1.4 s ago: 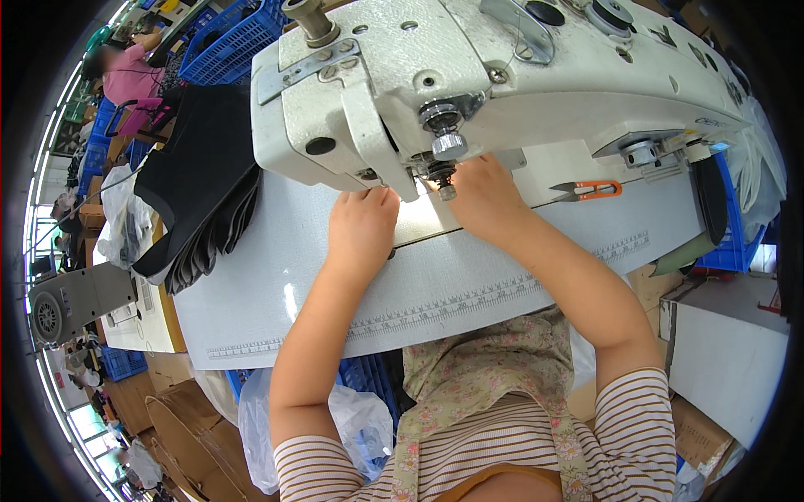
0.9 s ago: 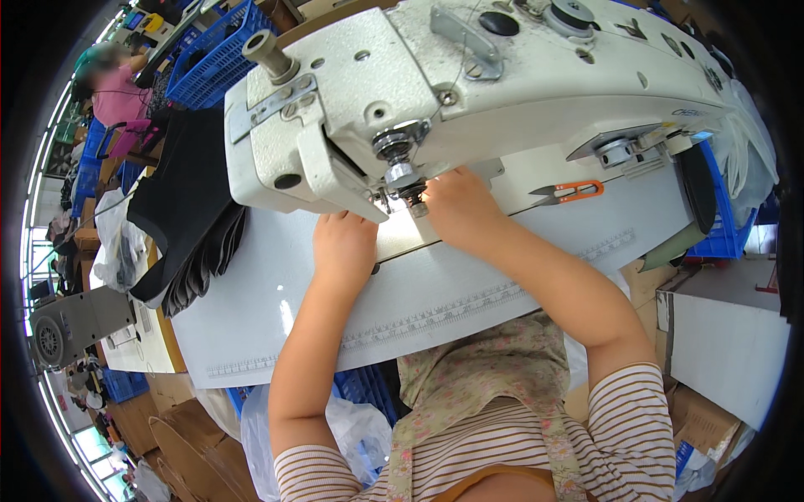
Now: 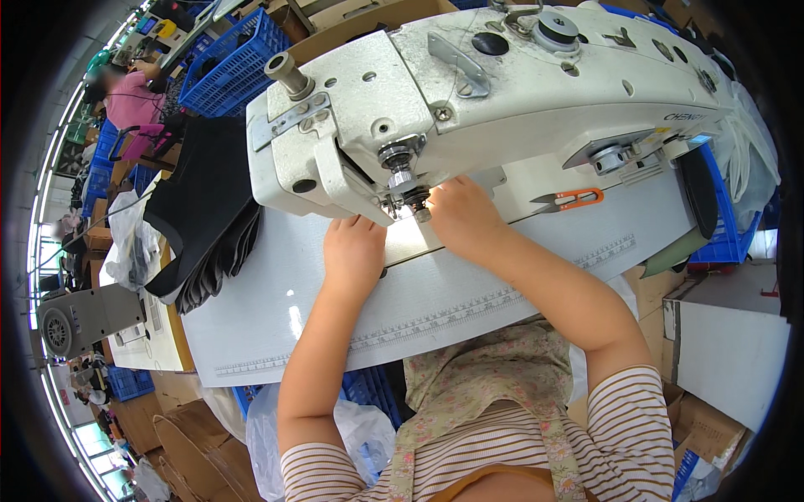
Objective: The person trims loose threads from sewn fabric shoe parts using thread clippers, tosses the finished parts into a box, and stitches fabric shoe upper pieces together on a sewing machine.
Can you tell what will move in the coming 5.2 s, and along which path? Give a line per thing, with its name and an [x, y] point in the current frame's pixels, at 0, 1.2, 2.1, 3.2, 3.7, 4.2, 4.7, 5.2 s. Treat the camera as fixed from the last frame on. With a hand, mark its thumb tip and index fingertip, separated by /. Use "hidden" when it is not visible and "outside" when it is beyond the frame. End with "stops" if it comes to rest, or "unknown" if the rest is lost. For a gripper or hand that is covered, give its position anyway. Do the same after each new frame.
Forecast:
orange thread clippers: [568, 201] [568, 201] [550, 201] [491, 379] [498, 385] [510, 370] [526, 343] [565, 319]
grey sewn fabric bootie: hidden hidden [215, 293] [383, 414] [400, 413] [414, 400] [411, 381] [413, 407]
left hand: [379, 225]/[380, 218] [374, 218]/[372, 216] [159, 306]/[160, 283] [309, 411]/[308, 390] [322, 400]/[329, 382] [333, 400]/[350, 370] [362, 399]/[356, 369] [388, 414]/[391, 388]
right hand: [437, 218]/[429, 210] [439, 217]/[435, 214] [555, 212]/[544, 198] [459, 387]/[460, 361] [463, 402]/[461, 357] [468, 386]/[484, 358] [496, 360]/[513, 341] [530, 340]/[539, 316]

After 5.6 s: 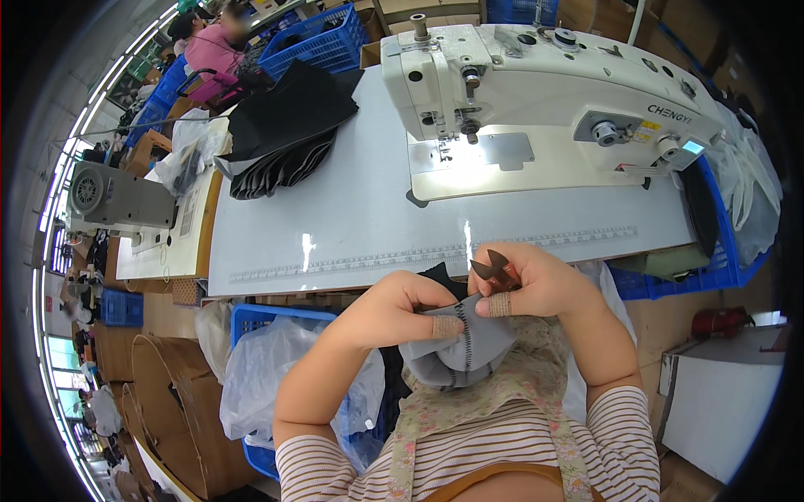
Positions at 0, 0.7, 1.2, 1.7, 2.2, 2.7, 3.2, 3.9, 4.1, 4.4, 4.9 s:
orange thread clippers: [498, 271] [510, 279] [495, 278] [500, 267] [512, 257] [523, 253] [502, 277] [502, 282] [505, 278] [505, 281] [514, 278]
grey sewn fabric bootie: [459, 344] [454, 340] [456, 341] [458, 337] [458, 335] [460, 332] [461, 332] [462, 326] [462, 319] [466, 314] [474, 316]
left hand: [457, 335]/[457, 325] [458, 317]/[465, 308] [460, 318]/[469, 305] [460, 317]/[466, 308] [458, 318]/[466, 307] [459, 309]/[468, 300] [463, 314]/[473, 296] [462, 321]/[459, 298] [466, 315]/[462, 299] [456, 313]/[461, 296] [463, 304]/[460, 297]
right hand: [477, 315]/[475, 293] [480, 295]/[480, 276] [478, 295]/[477, 283] [484, 284]/[488, 271] [493, 275]/[500, 265] [497, 274]/[497, 259] [485, 295]/[475, 277] [492, 307]/[494, 294] [492, 302]/[495, 292] [492, 304]/[494, 293] [495, 298]/[497, 287]

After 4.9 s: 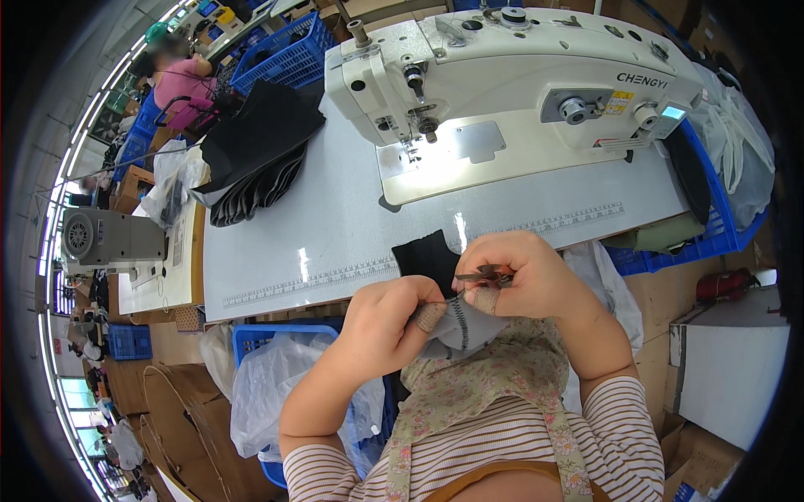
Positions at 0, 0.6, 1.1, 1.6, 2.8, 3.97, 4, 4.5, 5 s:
orange thread clippers: [487, 276] [504, 254] [493, 278] [499, 274] [473, 289] [528, 258] [530, 263] [515, 292] [523, 278]
grey sewn fabric bootie: [450, 319] [450, 324] [449, 326] [449, 326] [454, 321] [440, 308] [440, 308] [437, 293] [457, 315]
left hand: [438, 307]/[432, 301] [444, 321]/[442, 304] [438, 309]/[435, 291] [439, 313]/[438, 294] [436, 310]/[441, 281] [394, 285]/[405, 264] [393, 284]/[405, 263] [364, 267]/[390, 235] [373, 294]/[401, 273]
right hand: [470, 299]/[471, 287] [479, 285]/[480, 264] [476, 301]/[476, 267] [472, 298]/[477, 269] [478, 301]/[486, 269] [500, 290]/[499, 237] [499, 293]/[495, 241] [490, 315]/[485, 284] [489, 293]/[504, 288]

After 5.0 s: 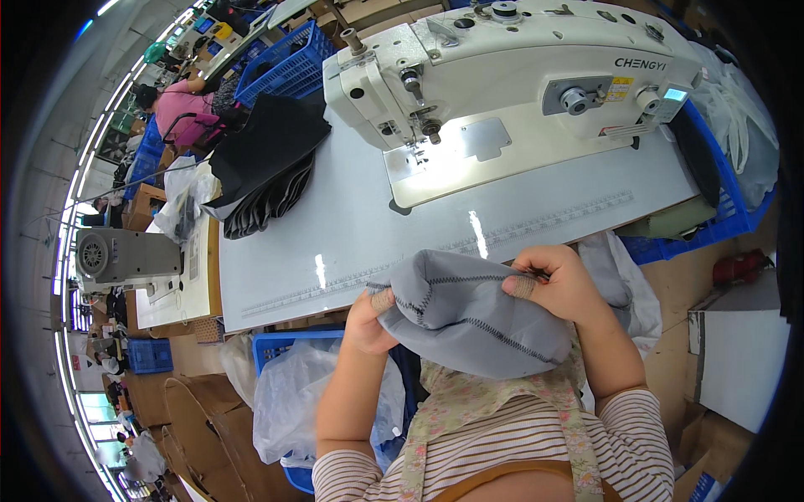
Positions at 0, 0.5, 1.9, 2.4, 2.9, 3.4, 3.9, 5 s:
orange thread clippers: [535, 274] [518, 257] [542, 241] [518, 270] [501, 263] [479, 274] [467, 328] hidden
grey sewn fabric bootie: [471, 314] [454, 295] [413, 235] [394, 237] [336, 267] [343, 251] [340, 206] hidden
left hand: [388, 297]/[414, 274] [341, 277]/[386, 243] [336, 271]/[374, 239] [322, 278]/[358, 244] [320, 276]/[348, 251] [309, 276]/[344, 244] [280, 277]/[315, 226] unknown
right hand: [502, 290]/[517, 285] [491, 272]/[493, 269] [526, 243]/[504, 245] [535, 282]/[492, 270] [519, 265]/[482, 269] [474, 298]/[466, 269] [464, 349]/[446, 301] [473, 309]/[431, 293]

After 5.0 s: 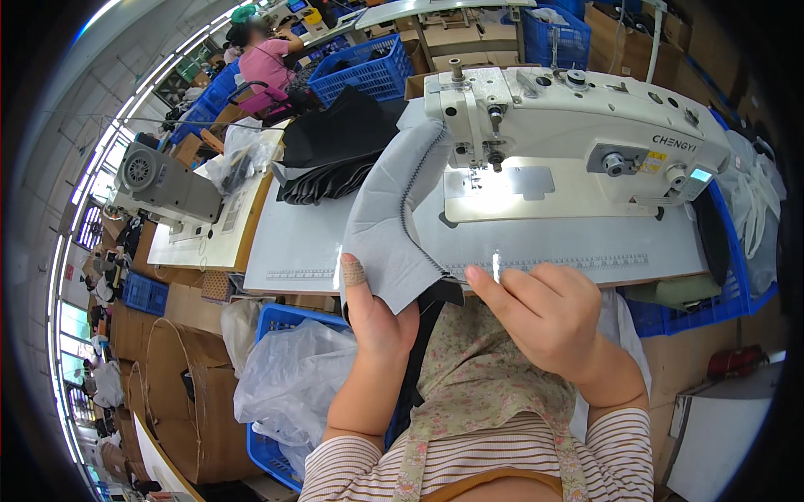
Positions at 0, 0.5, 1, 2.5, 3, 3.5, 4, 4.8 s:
orange thread clippers: hidden [526, 329] [517, 309] [546, 262] [543, 261] [551, 245] [582, 234] [592, 224]
grey sewn fabric bootie: hidden [371, 226] [325, 238] hidden hidden hidden hidden hidden
black fabric shoe upper piece: [337, 131] [337, 131] [337, 131] [337, 131] [334, 122] [240, 83] [384, 242] [371, 245]
right hand: [505, 300]/[481, 273] [508, 340]/[515, 301] [495, 322]/[500, 282] [540, 274]/[546, 252] [535, 272]/[544, 249] [551, 256]/[551, 230] [589, 248]/[582, 229] [476, 267]/[485, 279]

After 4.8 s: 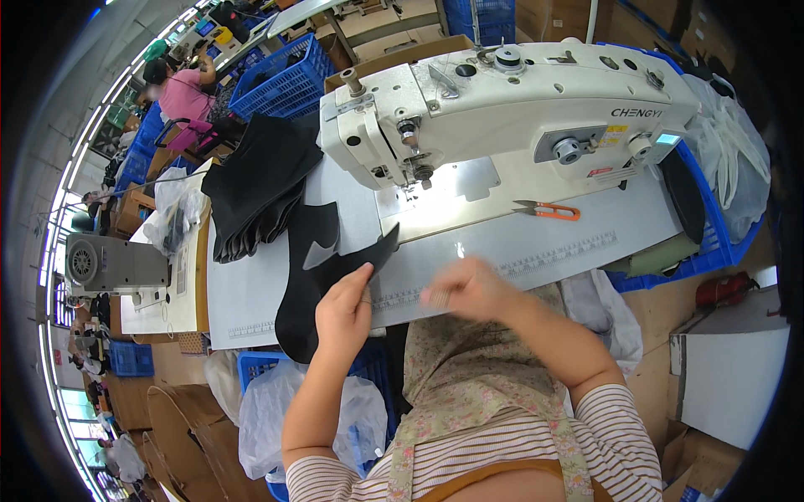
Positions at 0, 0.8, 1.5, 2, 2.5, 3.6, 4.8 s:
grey and black fabric sole piece: [683, 195] [683, 195] [683, 195] [683, 195] [683, 195] [683, 195] [580, 244]
left hand: [363, 290]/[369, 269] [397, 200]/[392, 197] [403, 199]/[398, 197] [408, 202]/[403, 201] [409, 223]/[405, 219] [396, 315]/[396, 273] [299, 348]/[373, 285]
right hand: [425, 297]/[439, 303] [456, 234]/[452, 228] [373, 249]/[376, 194] [346, 210]/[367, 170] [430, 221]/[419, 208] [633, 197]/[635, 190] [636, 306]/[631, 293]

